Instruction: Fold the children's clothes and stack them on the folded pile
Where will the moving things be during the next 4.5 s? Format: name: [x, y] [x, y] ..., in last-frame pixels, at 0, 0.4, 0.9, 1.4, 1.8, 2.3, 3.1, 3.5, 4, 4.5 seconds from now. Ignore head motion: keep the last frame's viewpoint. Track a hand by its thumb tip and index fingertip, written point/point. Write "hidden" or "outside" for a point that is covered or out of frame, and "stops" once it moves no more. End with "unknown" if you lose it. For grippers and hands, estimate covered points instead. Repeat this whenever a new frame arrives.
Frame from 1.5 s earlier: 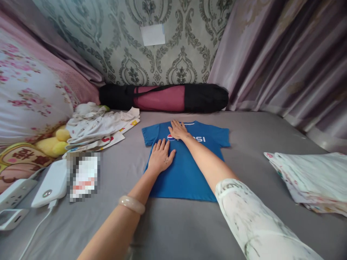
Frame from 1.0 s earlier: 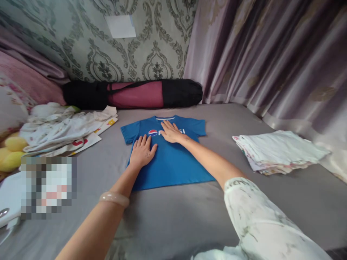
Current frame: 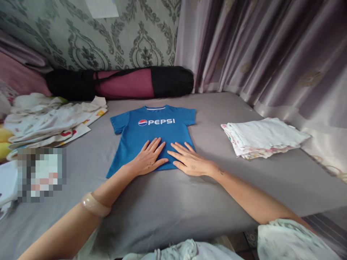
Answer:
blue Pepsi T-shirt: [154, 136] [154, 136] [155, 136] [154, 138] [161, 139] [155, 140] [147, 139] stops
left hand: [167, 160]/[165, 143] [179, 128]/[178, 130] [197, 116]/[193, 116] [193, 113]/[193, 112] [181, 103]/[180, 103] [161, 108]/[158, 107] [169, 131]/[171, 125] [182, 156]/[181, 145] [182, 159]/[186, 148] [159, 142]/[159, 134]
right hand: [174, 163]/[168, 152] [192, 145]/[195, 151] [192, 154]/[195, 158] [190, 154]/[193, 158] [190, 156]/[189, 155] [173, 172]/[175, 167] [180, 149]/[175, 140] [169, 118]/[170, 113] [164, 112]/[169, 108] [167, 111]/[171, 107]

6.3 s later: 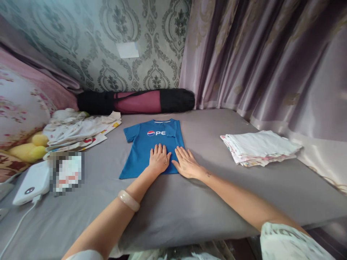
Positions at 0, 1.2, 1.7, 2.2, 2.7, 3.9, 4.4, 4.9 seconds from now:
blue Pepsi T-shirt: [155, 146] [161, 150] [161, 150] [161, 149] [162, 148] [158, 147] [158, 147] [155, 148]
left hand: [170, 153]/[165, 146] [169, 125]/[167, 126] [172, 127]/[173, 126] [169, 130]/[171, 126] [171, 128]/[172, 128] [148, 144]/[147, 138] [140, 150]/[137, 143] [130, 152]/[128, 152]
right hand: [172, 160]/[175, 150] [174, 125]/[176, 121] [178, 125]/[177, 121] [176, 125]/[177, 127] [177, 125]/[177, 122] [167, 128]/[170, 124] [169, 131]/[172, 125] [168, 146]/[170, 139]

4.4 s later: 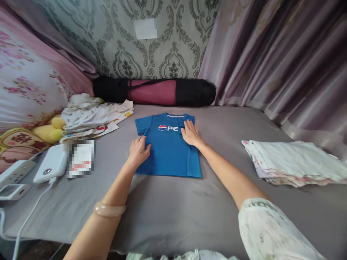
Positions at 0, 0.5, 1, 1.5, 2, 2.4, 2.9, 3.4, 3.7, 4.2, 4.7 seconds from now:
left hand: [149, 145]/[147, 138] [139, 146]/[138, 146] [141, 149]/[140, 151] [143, 148]/[141, 152] [149, 150]/[150, 148] [151, 149]/[154, 152] [155, 156]/[155, 154] [152, 162]/[154, 161] [151, 161]/[154, 160] [158, 161]/[156, 160] [156, 160]/[157, 161]
right hand: [182, 129]/[185, 122] [180, 146]/[182, 137] [138, 122]/[139, 123] [139, 123]/[137, 122] [165, 114]/[164, 114] unknown

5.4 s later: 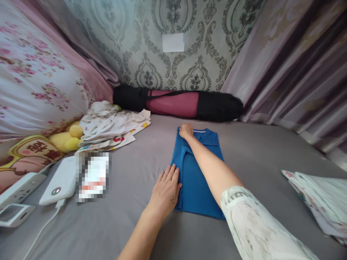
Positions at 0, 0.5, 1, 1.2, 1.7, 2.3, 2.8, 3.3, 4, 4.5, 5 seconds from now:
left hand: [180, 182]/[178, 169] [183, 179]/[181, 165] [189, 184]/[182, 168] [184, 178]/[180, 166] [178, 176]/[178, 166] [171, 171]/[171, 164] [171, 170]/[174, 164] [171, 171]/[176, 166] [156, 165]/[161, 158] stops
right hand: [181, 129]/[181, 127] [182, 128]/[181, 125] [177, 134]/[178, 129] [191, 130]/[190, 129] [196, 134]/[196, 133] [176, 141]/[176, 139] [174, 133]/[176, 129] [174, 134]/[178, 129] [174, 142]/[179, 136] [166, 159]/[174, 149] [158, 185]/[165, 167]

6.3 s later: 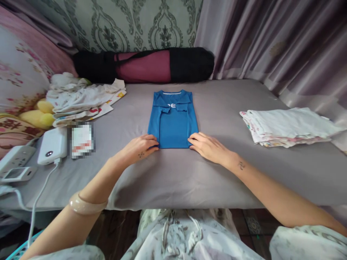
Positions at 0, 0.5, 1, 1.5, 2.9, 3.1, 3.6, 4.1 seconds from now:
blue Pepsi T-shirt: [173, 121] [173, 119] [173, 117] [173, 112] stops
left hand: [158, 148]/[159, 147] [158, 142]/[159, 140] [149, 139]/[154, 135] [153, 125]/[154, 123] [168, 131]/[171, 123] [167, 132]/[170, 123] [166, 130]/[165, 120] [165, 130]/[164, 120]
right hand: [191, 146]/[189, 146] [196, 142]/[187, 136] [197, 140]/[189, 140] [194, 125]/[193, 125] [176, 136]/[169, 127] [177, 136]/[168, 128] [182, 128]/[178, 118] [183, 129]/[178, 120]

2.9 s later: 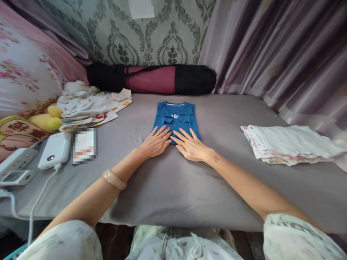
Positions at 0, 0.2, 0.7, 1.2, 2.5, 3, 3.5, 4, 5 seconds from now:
blue Pepsi T-shirt: [176, 123] [176, 123] [176, 123] [176, 123] [176, 124] [176, 121] [176, 122] [177, 124] [178, 134]
left hand: [170, 142]/[173, 133] [169, 142]/[172, 133] [168, 141]/[167, 130] [167, 140]/[167, 130] [166, 145]/[167, 134] [165, 138]/[165, 138] [154, 139]/[163, 136] [152, 140]/[164, 136] [159, 130]/[157, 132]
right hand: [178, 147]/[171, 138] [178, 147]/[170, 139] [184, 139]/[180, 129] [184, 140]/[180, 131] [186, 146]/[182, 133] [185, 142]/[182, 137] [198, 141]/[187, 133] [205, 139]/[190, 134] [199, 132]/[199, 134]

